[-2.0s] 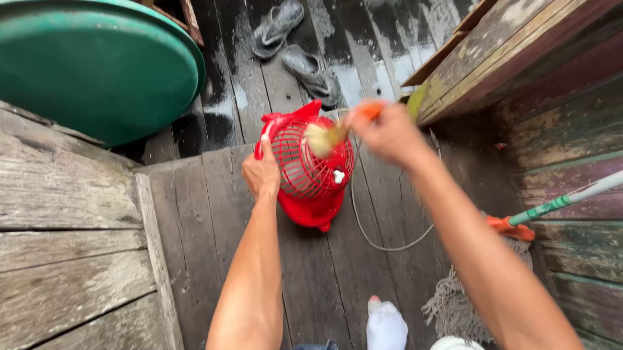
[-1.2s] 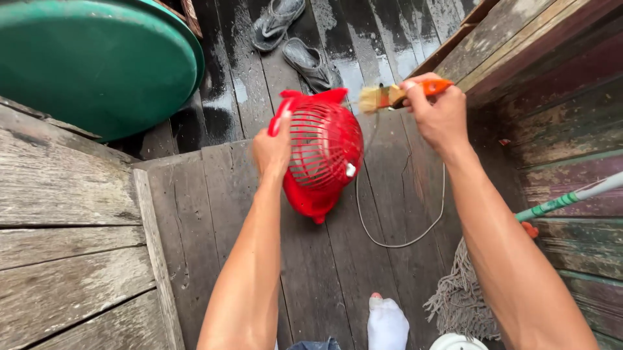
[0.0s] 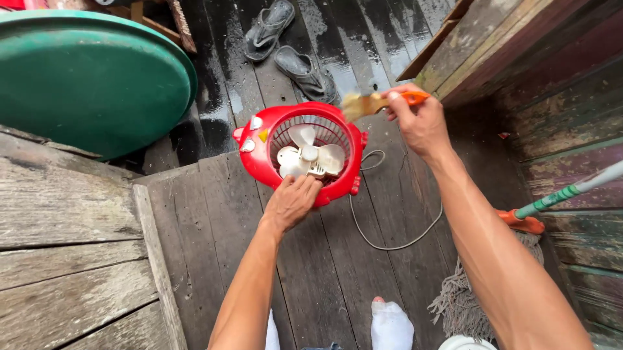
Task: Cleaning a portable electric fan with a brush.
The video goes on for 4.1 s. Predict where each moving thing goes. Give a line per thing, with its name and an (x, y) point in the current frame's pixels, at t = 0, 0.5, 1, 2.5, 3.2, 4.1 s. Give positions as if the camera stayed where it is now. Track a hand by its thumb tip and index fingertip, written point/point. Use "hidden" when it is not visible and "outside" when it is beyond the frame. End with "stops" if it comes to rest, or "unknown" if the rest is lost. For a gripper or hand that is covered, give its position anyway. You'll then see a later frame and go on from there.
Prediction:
red bird-faced electric fan: (302, 151) (303, 152) (303, 153) (324, 142) (332, 140) (335, 141)
orange-handled paintbrush: (382, 101) (344, 127) (331, 136) (332, 131) (337, 125) (344, 124)
white three-blade fan propeller: (310, 154) (310, 153) (313, 155) (333, 151) (340, 149) (329, 150)
left hand: (312, 195)/(314, 187) (275, 154)/(248, 157) (277, 159)/(253, 162) (302, 143)/(270, 131) (309, 141)/(279, 126) (308, 142)/(278, 129)
right hand: (392, 95)/(384, 97) (347, 120)/(346, 126) (335, 130)/(335, 130) (333, 125)/(331, 127) (337, 126)/(334, 124) (342, 118)/(336, 117)

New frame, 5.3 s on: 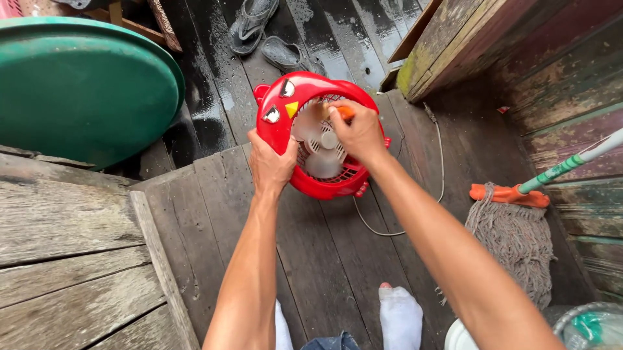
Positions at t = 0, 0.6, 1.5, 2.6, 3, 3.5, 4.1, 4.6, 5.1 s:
red bird-faced electric fan: (319, 133) (318, 133) (320, 134) (325, 134) (313, 135) (298, 133) (314, 122) (320, 122) (337, 119)
orange-handled paintbrush: (335, 112) (334, 115) (330, 113) (316, 119) (333, 120) (358, 89) (373, 95) (361, 127) (361, 136)
white three-blade fan propeller: (328, 140) (330, 140) (331, 143) (319, 154) (324, 143) (308, 136) (320, 134) (326, 136) (335, 149)
left hand: (292, 135)/(260, 128) (293, 137)/(263, 126) (299, 137)/(267, 123) (303, 139)/(270, 125) (291, 141)/(260, 130) (273, 136)/(243, 140) (301, 120)/(265, 114) (316, 121)/(276, 108) (334, 132)/(296, 102)
right hand: (331, 108)/(328, 105) (330, 116)/(325, 117) (328, 107)/(331, 112) (308, 125)/(319, 120) (335, 122)/(335, 116) (360, 97)/(357, 90) (378, 98)/(374, 94) (359, 126)/(364, 119) (357, 136)/(363, 131)

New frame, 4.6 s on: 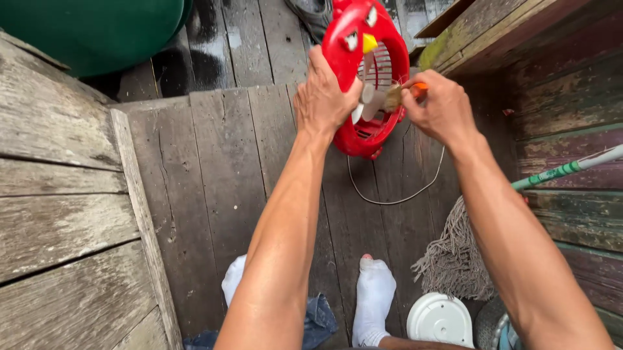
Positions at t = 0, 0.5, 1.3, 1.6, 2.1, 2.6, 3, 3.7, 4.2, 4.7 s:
red bird-faced electric fan: (366, 78) (385, 79) (344, 78) (334, 76) (339, 77) (348, 29) (330, 114) (336, 21) (358, 73) (309, 10)
orange-handled paintbrush: (404, 93) (397, 105) (402, 93) (385, 98) (387, 95) (452, 87) (448, 84) (468, 58) (473, 51) (478, 67)
white three-blade fan propeller: (368, 94) (374, 111) (350, 92) (344, 90) (347, 91) (335, 106) (327, 117) (342, 91) (357, 64) hidden
left hand: (361, 76)/(322, 49) (375, 93)/(347, 48) (322, 79)/(284, 52) (306, 79)/(271, 52) (313, 79)/(277, 53) (342, 71)/(347, 38) (321, 157)/(330, 148) (314, 60)/(323, 26) (315, 115)/(333, 89) outside
right hand: (404, 92)/(409, 86) (394, 104)/(400, 101) (399, 88)/(404, 84) (383, 97)/(384, 97) (383, 97)/(385, 92) (460, 77)/(455, 80) (457, 72)/(453, 75) (486, 48)/(476, 53) (491, 44)/(480, 47) (506, 55)/(486, 63)

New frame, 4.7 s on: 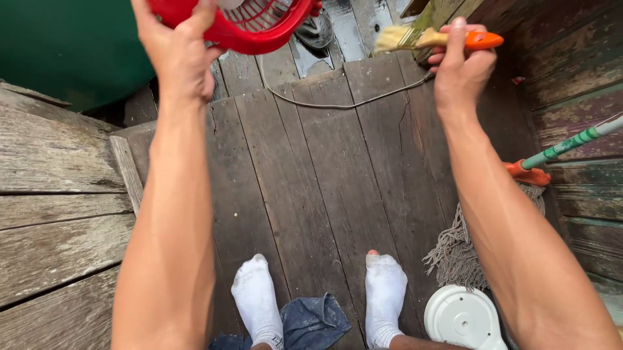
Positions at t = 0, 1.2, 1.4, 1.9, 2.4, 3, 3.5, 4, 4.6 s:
red bird-faced electric fan: (243, 16) (268, 24) (294, 40) (315, 109) (302, 116) stops
orange-handled paintbrush: (435, 39) (417, 35) (456, 9) (421, 30) (364, 69) (365, 50) (317, 70) (334, 65) (316, 74)
white three-blade fan propeller: hidden (286, 21) (290, 48) (297, 94) (302, 123) (302, 120) (300, 121) (300, 116) (297, 114)
left hand: (209, 4)/outside (241, 46)/(204, 6) (268, 95)/(275, 48) (271, 135)/(279, 123) (253, 142)/(260, 138) (257, 136)/(245, 145) (258, 134)/(249, 144) (259, 136)/(250, 145) (261, 134)/(255, 138)
right hand: (459, 21)/(444, 33) (437, 14)/(427, 28) (469, 4)/(464, 9) (436, 24)/(427, 26) (369, 63)/(367, 68) (360, 54)/(365, 52) (320, 67)/(324, 67) (334, 54)/(340, 61) (319, 59)/(324, 62)

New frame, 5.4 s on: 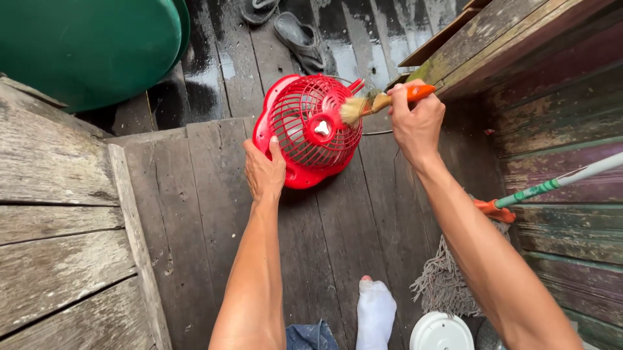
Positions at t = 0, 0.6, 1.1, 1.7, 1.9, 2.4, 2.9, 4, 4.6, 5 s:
red bird-faced electric fan: (309, 129) (309, 128) (309, 127) (319, 120) (326, 116) (328, 115) (317, 121) (312, 124) (300, 138) (305, 124)
orange-handled paintbrush: (384, 100) (386, 105) (357, 122) (379, 113) (385, 126) (426, 104) (419, 105) (413, 98) (405, 103) (407, 109)
white three-blade fan propeller: (304, 126) (304, 124) (304, 123) (312, 115) (318, 113) (322, 114) (310, 115) (307, 120) (305, 137) (312, 130)
left hand: (274, 139)/(256, 145) (277, 137)/(257, 140) (279, 133)/(260, 138) (290, 117)/(268, 120) (299, 113)/(276, 112) (301, 112)/(277, 109) (285, 122)/(264, 122) (277, 134)/(258, 130) (261, 146)/(248, 151) (260, 129)/(250, 130)
right hand: (399, 84)/(392, 93) (389, 100)/(391, 100) (365, 116)/(366, 113) (389, 98)/(387, 104) (400, 99)/(395, 112) (442, 92)/(433, 97) (428, 93)/(423, 98) (408, 100)/(411, 99) (401, 101)/(402, 98) (391, 105)/(401, 113)

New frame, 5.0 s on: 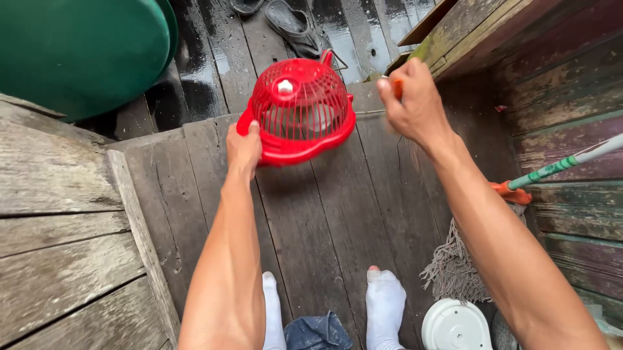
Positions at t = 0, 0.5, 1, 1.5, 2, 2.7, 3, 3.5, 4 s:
red bird-faced electric fan: (298, 111) (307, 107) (338, 153) (346, 151) (348, 147) (366, 149) (367, 156) (376, 126) (349, 85)
orange-handled paintbrush: (394, 87) (412, 116) (401, 130) (410, 130) (425, 167) (419, 172) stops
white three-blade fan propeller: (306, 117) (310, 97) (339, 160) (347, 156) (347, 155) (358, 162) (358, 170) (355, 158) (331, 124)
left hand: (253, 119)/(244, 121) (261, 125)/(272, 131) (292, 110)/(286, 135) (309, 121)/(293, 129) (317, 110)/(302, 111) (343, 118)/(313, 99) (350, 128)/(322, 99) (377, 108)/(350, 63) (344, 69)/(317, 24)
right hand: (381, 83)/(392, 92) (357, 127)/(364, 100) (379, 140)/(389, 133) (387, 126)/(394, 123) (405, 149)/(413, 148) (352, 167)/(359, 144) (352, 176)/(364, 157) (349, 143)/(363, 141) (328, 110)/(340, 109)

